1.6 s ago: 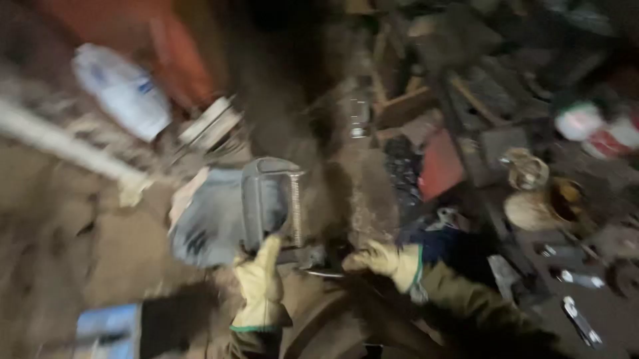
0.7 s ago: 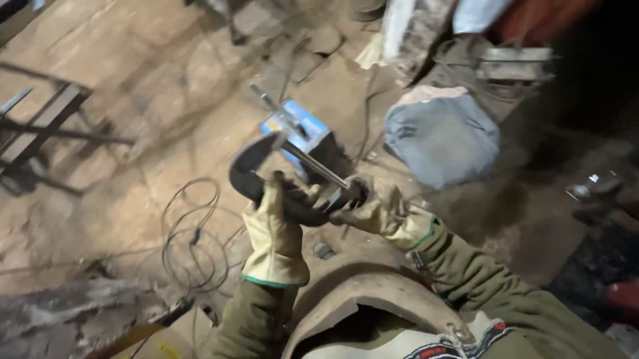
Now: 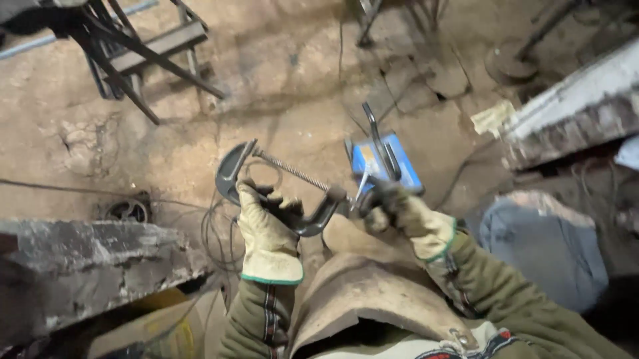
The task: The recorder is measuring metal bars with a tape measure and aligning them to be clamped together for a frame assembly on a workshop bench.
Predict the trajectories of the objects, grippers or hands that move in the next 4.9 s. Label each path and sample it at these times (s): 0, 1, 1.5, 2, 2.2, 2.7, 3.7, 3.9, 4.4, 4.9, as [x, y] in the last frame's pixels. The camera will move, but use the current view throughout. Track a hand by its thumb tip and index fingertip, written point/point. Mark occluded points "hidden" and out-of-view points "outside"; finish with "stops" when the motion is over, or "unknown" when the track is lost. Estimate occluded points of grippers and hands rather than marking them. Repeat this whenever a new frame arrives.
metal C-clamp: [280, 194] outside outside outside outside outside outside outside outside outside
left hand: [235, 182]/[264, 189] outside outside outside outside outside outside outside outside outside
right hand: [377, 222]/[355, 223] [261, 0]/[247, 4] outside/[234, 2] outside outside outside outside outside outside outside

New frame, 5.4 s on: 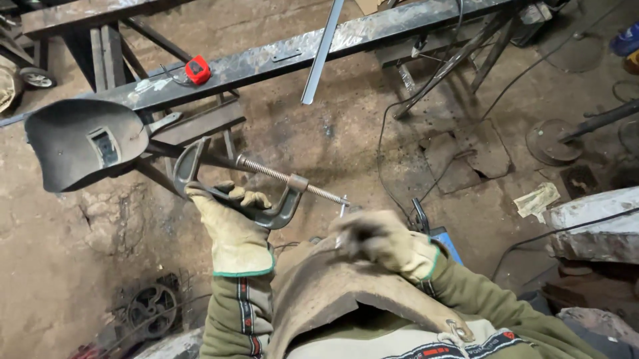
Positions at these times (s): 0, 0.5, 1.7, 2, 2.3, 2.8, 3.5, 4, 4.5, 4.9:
metal C-clamp: [248, 185] [245, 185] [241, 181] [241, 181] [242, 178] [244, 179] [249, 113] [240, 90] [231, 81] [233, 83]
left hand: [181, 190]/[225, 190] [179, 188]/[224, 187] [175, 183]/[221, 183] [174, 184]/[219, 183] [175, 177]/[221, 176] [178, 178]/[222, 176] [194, 108]/[230, 111] [247, 93]/[237, 101] [238, 83]/[230, 99] [238, 87]/[232, 104]
right hand: [370, 227]/[350, 225] [357, 222]/[336, 205] [363, 221]/[341, 203] [370, 241]/[344, 218] [359, 231]/[342, 223] [371, 217]/[352, 187] [442, 77]/[408, 104] [415, 22]/[396, 48] [375, 6]/[363, 33] outside

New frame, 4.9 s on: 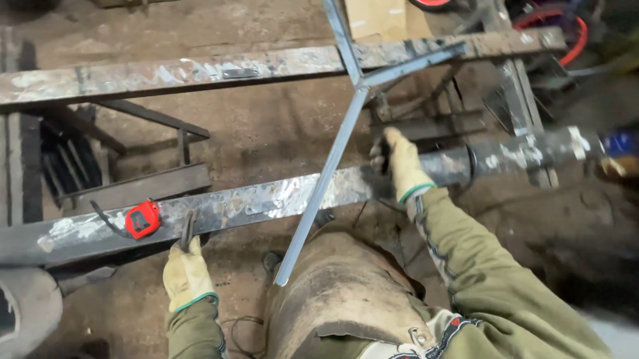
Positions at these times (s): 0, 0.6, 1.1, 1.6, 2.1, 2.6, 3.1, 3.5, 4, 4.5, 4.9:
welded angle-iron frame: [357, 100] [359, 91] [301, 61] [246, 74] [243, 77] [244, 84] [247, 108] [254, 124] [257, 138] [259, 130] [259, 130]
left hand: [194, 237]/[184, 250] [295, 260]/[268, 261] [295, 231]/[279, 247] [278, 225]/[271, 239] [275, 215]/[275, 229] [277, 211]/[279, 225] [274, 217]/[273, 232] [264, 243]/[265, 253] [275, 255]/[278, 259] [274, 239]/[281, 241] [272, 232]/[277, 234]
right hand: [388, 131]/[378, 147] [357, 76]/[347, 88] [296, 34]/[292, 43] [239, 80]/[244, 93] [243, 115]/[246, 121] [242, 81]/[242, 90] [247, 148]/[253, 153] [248, 150]/[255, 153] [255, 167]/[263, 166] [252, 149]/[258, 150] [251, 141]/[256, 141]

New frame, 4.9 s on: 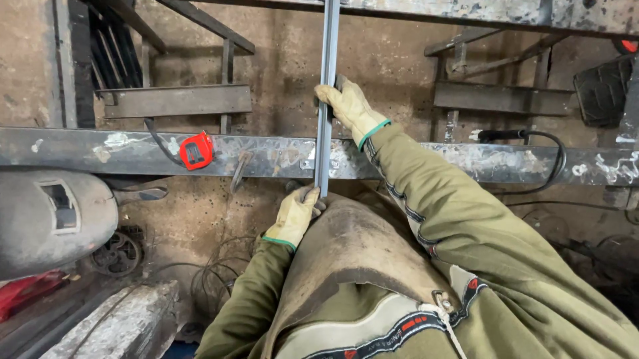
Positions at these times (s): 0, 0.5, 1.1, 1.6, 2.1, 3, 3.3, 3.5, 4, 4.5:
red tape measure: [196, 152] [196, 152] [196, 152] [196, 152] [196, 152] [196, 152] [198, 146] [196, 144] [289, 144] [305, 140]
welded angle-iron frame: [329, 75] [327, 87] [327, 93] [326, 96] [326, 99] [326, 93] [328, 86] [327, 84] [326, 87] [329, 77]
left hand: [318, 189]/[321, 190] [314, 185]/[319, 192] [306, 174]/[300, 154] [306, 173]/[306, 155] [306, 174]/[305, 156] [229, 203]/[222, 192] [216, 168]/[186, 122] [217, 167]/[189, 133] [290, 158]/[282, 133] [310, 160]/[300, 114]
right hand: [318, 87]/[322, 87] [314, 134]/[327, 119] [316, 129]/[325, 118] [314, 127]/[324, 119] [317, 126]/[321, 117] [313, 131]/[330, 113] [318, 139]/[328, 94] [312, 136]/[315, 121] [309, 143]/[311, 126] [317, 138]/[313, 120]

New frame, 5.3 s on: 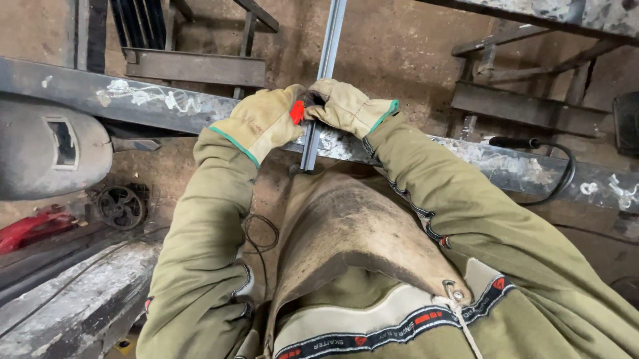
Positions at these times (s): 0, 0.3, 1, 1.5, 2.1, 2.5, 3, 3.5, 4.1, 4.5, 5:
red tape measure: [297, 112] [256, 135] [280, 231] [282, 229] [252, 213] [182, 102] stops
welded angle-iron frame: [329, 55] [329, 58] [322, 64] [320, 66] [318, 65] [322, 57] [321, 69] [321, 78] stops
left hand: [300, 130]/[295, 101] [264, 153]/[255, 126] [289, 229]/[281, 216] [292, 227]/[284, 216] [267, 213]/[247, 204] [198, 113]/[173, 93] [293, 151]/[295, 123] [293, 146]/[294, 129] stops
right hand: [309, 116]/[309, 98] [310, 108]/[310, 98] [311, 125]/[309, 105] [309, 125]/[308, 103] [307, 123]/[307, 102] [308, 120]/[309, 99] [311, 125]/[310, 103] stops

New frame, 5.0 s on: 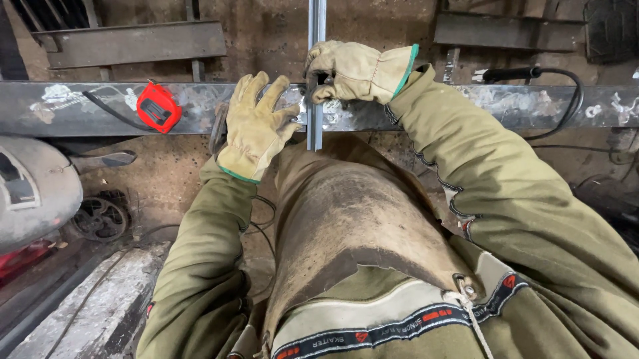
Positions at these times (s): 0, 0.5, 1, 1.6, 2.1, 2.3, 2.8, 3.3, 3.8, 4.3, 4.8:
red tape measure: [158, 108] [157, 102] [156, 96] [286, 93] [281, 99] [246, 154] [293, 218] [303, 217] [303, 216] [218, 196] [125, 94]
welded angle-iron frame: [316, 42] [315, 42] [314, 39] [316, 28] [318, 30] [317, 31] [313, 19] [313, 26] [313, 28] [312, 22] [308, 18]
left hand: [295, 129]/[294, 112] [247, 109]/[203, 68] [187, 115]/[129, 77] [298, 112]/[264, 46] [292, 124]/[268, 67] [261, 166]/[248, 135] [302, 217]/[280, 215] [316, 217]/[295, 201] [315, 217]/[294, 200] [217, 200]/[210, 181] [147, 104]/[125, 83]
right hand: [317, 102]/[314, 71] [311, 98]/[309, 66] [312, 96]/[310, 68] [311, 103]/[296, 65] [307, 83]/[304, 66] [307, 85]/[304, 68] [310, 102]/[302, 76] [309, 104]/[304, 83] [309, 104]/[303, 84] [306, 99]/[303, 75] [307, 100]/[329, 22]

